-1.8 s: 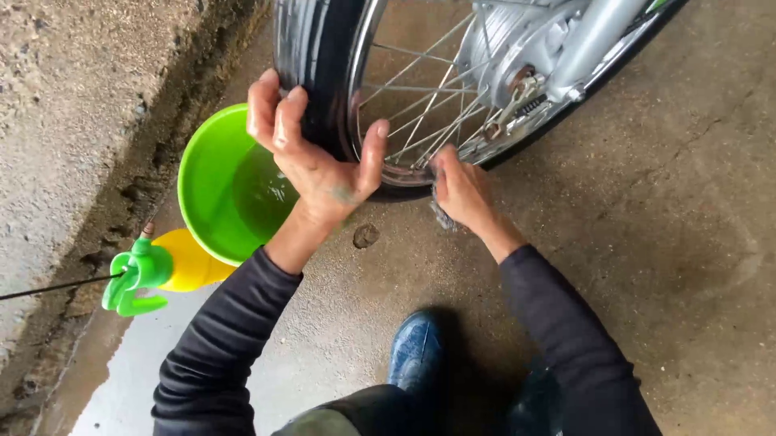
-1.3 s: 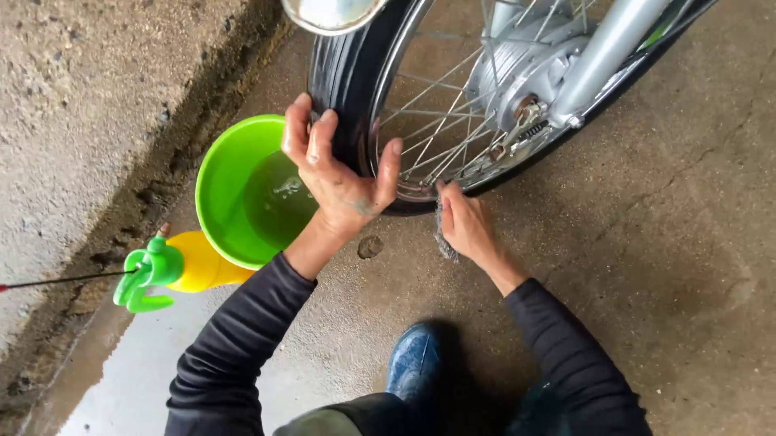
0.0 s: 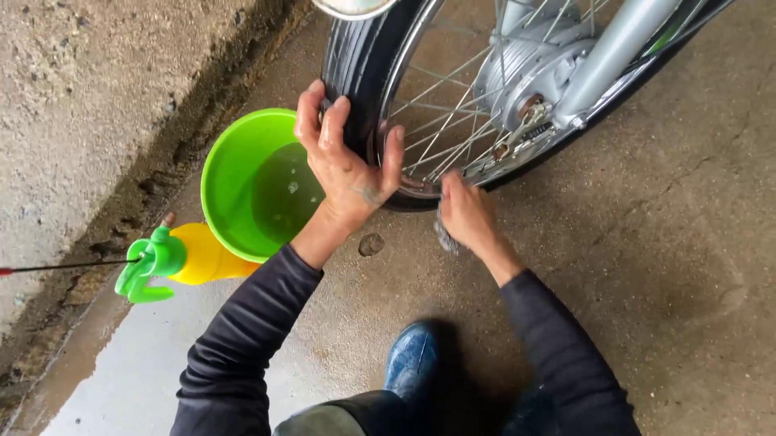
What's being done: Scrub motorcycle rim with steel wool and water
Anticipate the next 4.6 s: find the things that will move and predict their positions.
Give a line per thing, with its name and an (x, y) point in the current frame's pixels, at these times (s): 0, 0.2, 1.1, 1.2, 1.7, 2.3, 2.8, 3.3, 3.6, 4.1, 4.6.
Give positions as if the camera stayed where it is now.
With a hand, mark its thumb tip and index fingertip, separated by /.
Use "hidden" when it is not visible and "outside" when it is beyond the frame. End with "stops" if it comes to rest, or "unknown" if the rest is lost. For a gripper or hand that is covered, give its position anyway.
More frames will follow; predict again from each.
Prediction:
steel wool scrubber: (445, 230) (448, 223) (460, 220) (446, 224) (448, 233) (470, 229) (464, 226) (459, 225) (464, 223) (468, 230) (469, 230)
right hand: (450, 191)/(444, 189) (451, 185)/(445, 174) (463, 185)/(456, 177) (451, 195)/(442, 183) (451, 205)/(451, 202) (479, 209)/(485, 196) (466, 198)/(474, 194) (461, 192)/(457, 183) (465, 193)/(458, 178) (469, 195)/(460, 178) (466, 201)/(476, 198)

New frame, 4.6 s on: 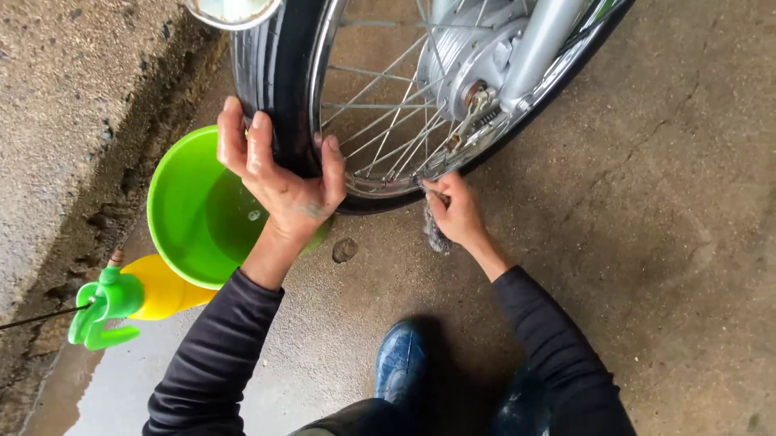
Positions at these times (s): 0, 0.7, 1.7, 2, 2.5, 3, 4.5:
steel wool scrubber: (434, 225) (431, 208) (440, 225) (440, 223) (435, 226) (440, 230) (427, 218)
spoked motorcycle wheel: (422, 90) (424, 88) (420, 90) (426, 91) (431, 90) (447, 82) (438, 83)
right hand: (428, 196)/(437, 192) (436, 183)/(438, 170) (421, 182)/(415, 173) (427, 182)/(417, 176) (425, 184)/(415, 177) (428, 188)/(418, 178) (417, 180)/(416, 176)

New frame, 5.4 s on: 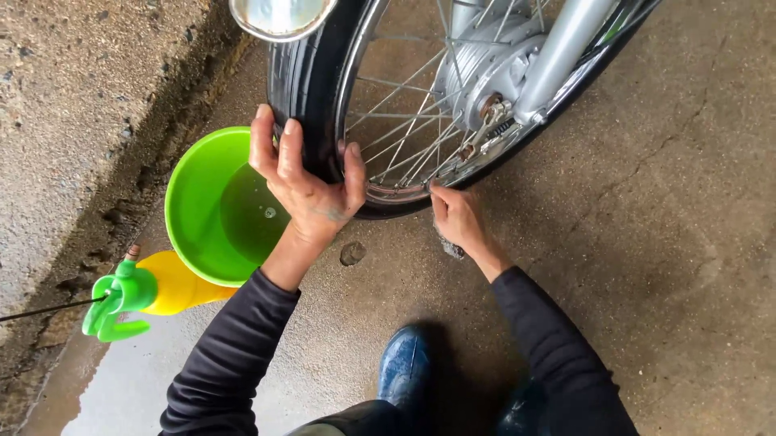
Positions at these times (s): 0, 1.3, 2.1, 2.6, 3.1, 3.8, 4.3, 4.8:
steel wool scrubber: (447, 240) (459, 246) (454, 227) (453, 232) (454, 229) (458, 235) (456, 224) (465, 218)
spoked motorcycle wheel: (446, 94) (443, 93) (458, 90) (436, 109) (436, 109) (418, 110) (428, 100) (433, 94)
left hand: (352, 147)/(291, 122) (349, 144)/(288, 120) (344, 142)/(286, 123) (329, 351)/(332, 381) (339, 355)/(316, 379) (339, 148)/(245, 83) (337, 142)/(273, 97) (332, 143)/(264, 97)
right hand: (434, 200)/(428, 195) (458, 201)/(450, 196) (446, 178)/(440, 173) (443, 180)/(441, 176) (441, 182)/(439, 182) (448, 182)/(444, 176) stops

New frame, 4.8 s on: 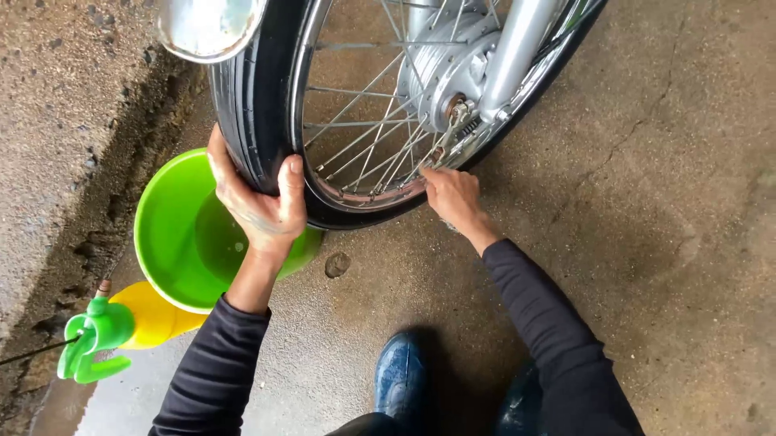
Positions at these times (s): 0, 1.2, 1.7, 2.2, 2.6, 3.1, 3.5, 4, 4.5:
steel wool scrubber: (446, 220) (431, 227) (427, 241) (415, 250) (426, 241) (424, 234) (398, 253) (420, 254) (409, 225)
left hand: (295, 161)/(219, 120) (294, 167)/(223, 126) (210, 166)/(218, 174) (228, 226)/(244, 266) (414, 207)/(415, 184) (298, 218)/(272, 192) (288, 120)/(236, 79) (300, 88)/(236, 34) (299, 87)/(224, 23)
right hand: (429, 185)/(420, 176) (417, 187)/(421, 184) (421, 196)/(420, 179) (416, 201)/(422, 182) (420, 202)/(411, 189) (416, 187)/(412, 181) (386, 208)/(378, 196) (417, 215)/(414, 206) (404, 215)/(403, 206)

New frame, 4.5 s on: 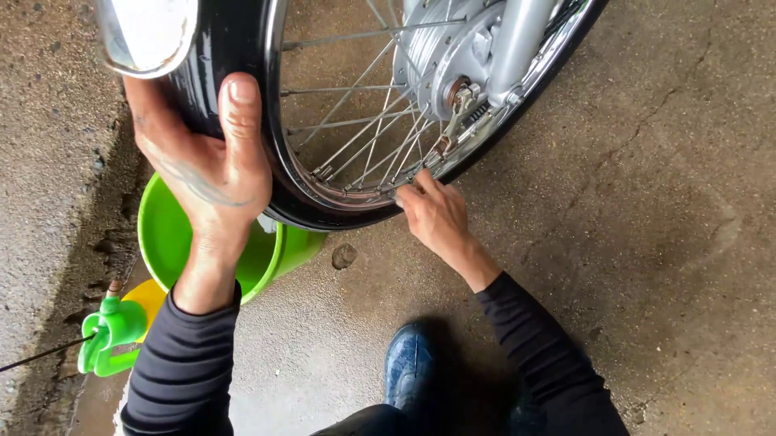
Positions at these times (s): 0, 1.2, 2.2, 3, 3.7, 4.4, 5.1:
steel wool scrubber: (410, 216) (395, 241) (401, 236) (406, 234) (402, 237) (407, 234) (412, 237)
spoked motorcycle wheel: (388, 93) (397, 97) (401, 97) (400, 98) (401, 95) (403, 101) (408, 100)
left hand: (236, 84)/(143, 17) (238, 85)/(156, 37) (228, 86)/(177, 73) (224, 89)/(177, 79) (220, 90)/(176, 88) (221, 100)/(181, 95) (226, 94)/(180, 87)
right hand: (404, 205)/(403, 196) (387, 197)/(385, 202) (391, 196)/(389, 199) (401, 194)/(394, 200) (395, 193)/(389, 205) (408, 194)/(400, 205) (403, 200)/(395, 200)

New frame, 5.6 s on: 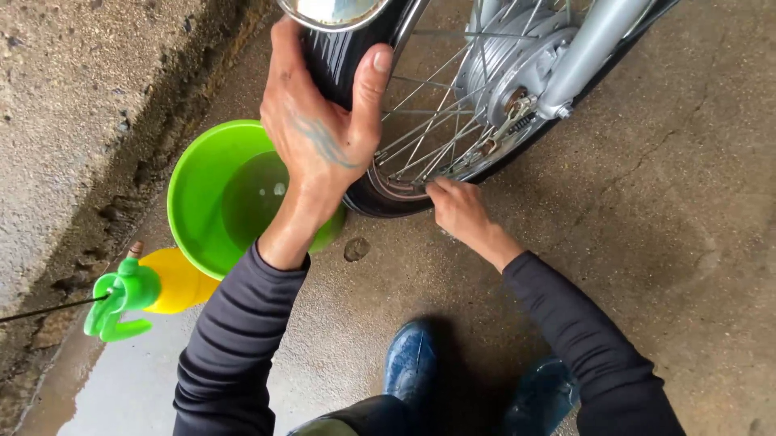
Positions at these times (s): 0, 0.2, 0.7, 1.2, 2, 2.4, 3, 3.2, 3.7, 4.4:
steel wool scrubber: (443, 226) (437, 232) (438, 230) (440, 229) (425, 237) (420, 238) (412, 245) (430, 242) (423, 241) (407, 243)
spoked motorcycle wheel: (473, 97) (472, 97) (478, 99) (476, 99) (481, 95) (482, 98) (478, 90) (480, 96) (482, 94) (501, 91)
left hand: (381, 49)/(320, 43) (381, 49)/(317, 27) (380, 49)/(314, 22) (378, 51)/(314, 23) (376, 47)/(313, 21) (383, 53)/(317, 24) (380, 45)/(317, 21) (380, 52)/(317, 31) (379, 50)/(316, 31) (389, 47)/(326, 16)
right hand: (440, 193)/(432, 191) (430, 195)/(421, 191) (437, 197)/(423, 187) (436, 196)/(427, 189) (419, 199)/(411, 186) (416, 205)/(411, 186) (410, 198)/(398, 197) (426, 201)/(416, 191) (419, 197)/(409, 197) (400, 195)/(390, 196)

